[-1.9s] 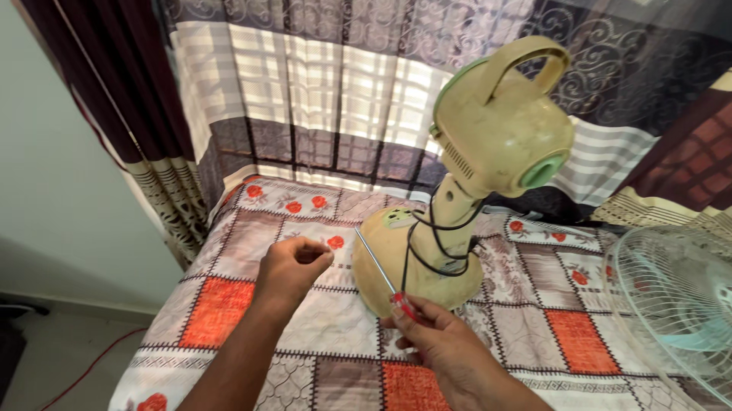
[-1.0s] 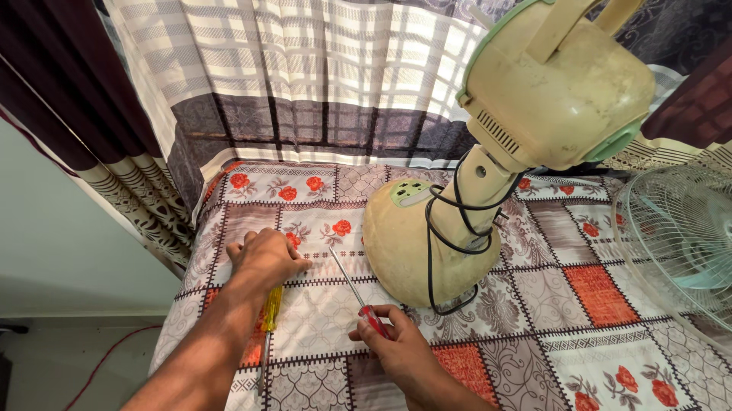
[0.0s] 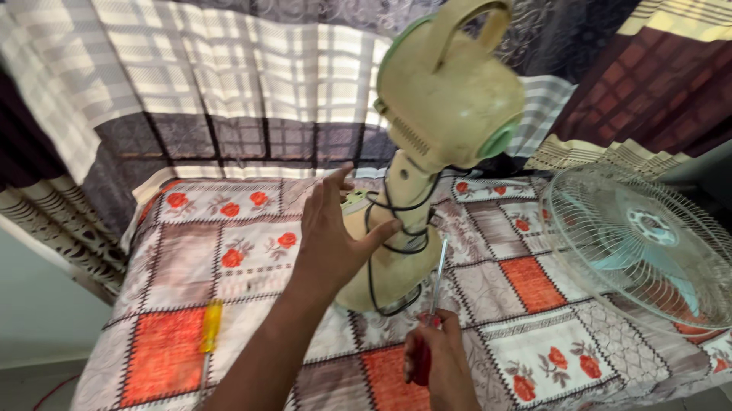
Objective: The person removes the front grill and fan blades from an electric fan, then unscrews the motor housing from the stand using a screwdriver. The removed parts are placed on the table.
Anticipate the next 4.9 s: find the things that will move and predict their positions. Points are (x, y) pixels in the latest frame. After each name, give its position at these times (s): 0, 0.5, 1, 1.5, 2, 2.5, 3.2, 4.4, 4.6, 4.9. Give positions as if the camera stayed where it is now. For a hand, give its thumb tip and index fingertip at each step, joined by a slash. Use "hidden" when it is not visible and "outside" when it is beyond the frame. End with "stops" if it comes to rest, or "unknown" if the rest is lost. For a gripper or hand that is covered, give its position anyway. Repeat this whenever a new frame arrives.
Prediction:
red-handled screwdriver: (432, 314) (542, 226) (556, 172) (528, 157) (512, 152) (508, 152) (503, 150) (506, 147) (500, 147) (510, 144)
beige fan stand with motor housing: (412, 174) (412, 174) (418, 164) (410, 159) (406, 160) (414, 158) (414, 158) (411, 158) stops
left hand: (398, 228)/(348, 168) (484, 117)/(386, 45) (385, 97)/(394, 95) (385, 78)/(399, 80) (391, 81)/(400, 87) (391, 70)/(402, 73) (392, 72)/(401, 73) (389, 76)/(399, 76) stops
right hand: (424, 321)/(422, 316) (554, 238)/(531, 224) (577, 175)/(543, 159) (548, 162)/(515, 149) (530, 158)/(497, 150) (525, 156)/(493, 149) (521, 156)/(489, 149) (520, 146)/(491, 140) (518, 147)/(483, 142) (521, 140)/(491, 133)

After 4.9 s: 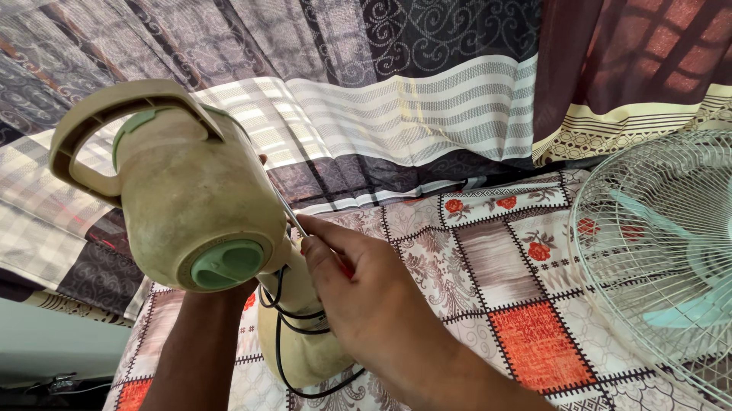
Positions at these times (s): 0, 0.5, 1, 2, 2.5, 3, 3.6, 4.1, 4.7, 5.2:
red-handled screwdriver: (309, 240) (307, 243) (306, 247) (302, 267) (287, 268) (287, 248) (287, 237) (300, 250) (288, 221) (301, 268)
beige fan stand with motor housing: (252, 251) (248, 255) (246, 263) (237, 264) (236, 266) (238, 264) (238, 262) (239, 263) (241, 266) (235, 279)
left hand: (160, 177)/(227, 150) (165, 179)/(228, 156) (171, 175)/(233, 152) (178, 166)/(238, 151) (179, 164)/(239, 151) (183, 165)/(240, 151) (184, 165)/(239, 150) (185, 163)/(240, 148) (184, 161)/(237, 144) (109, 227)/(192, 208)
right hand: (303, 241)/(289, 223) (304, 278)/(304, 227) (316, 239)/(305, 262) (286, 288)/(285, 237) (298, 259)/(274, 257) (287, 266)/(274, 238) (288, 279)/(293, 220) (322, 248)/(299, 260) (305, 262)/(297, 218) (283, 285)/(289, 228)

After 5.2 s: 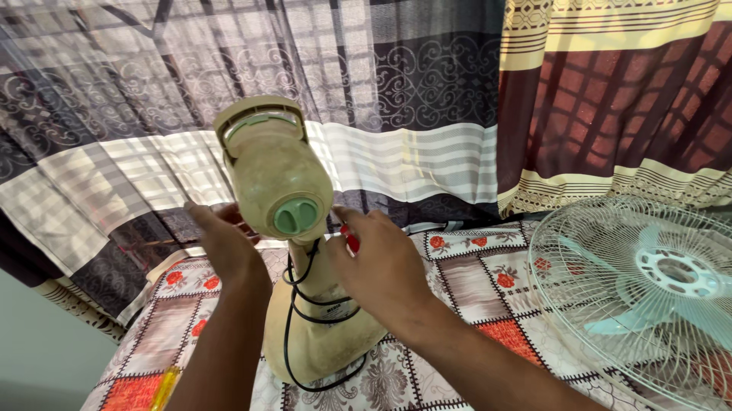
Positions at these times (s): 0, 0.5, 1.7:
left hand: (193, 205)/(245, 205) (332, 196)/(317, 153) (329, 194)/(321, 170)
right hand: (337, 241)/(340, 209) (350, 233)/(335, 219) (354, 233)/(345, 226)

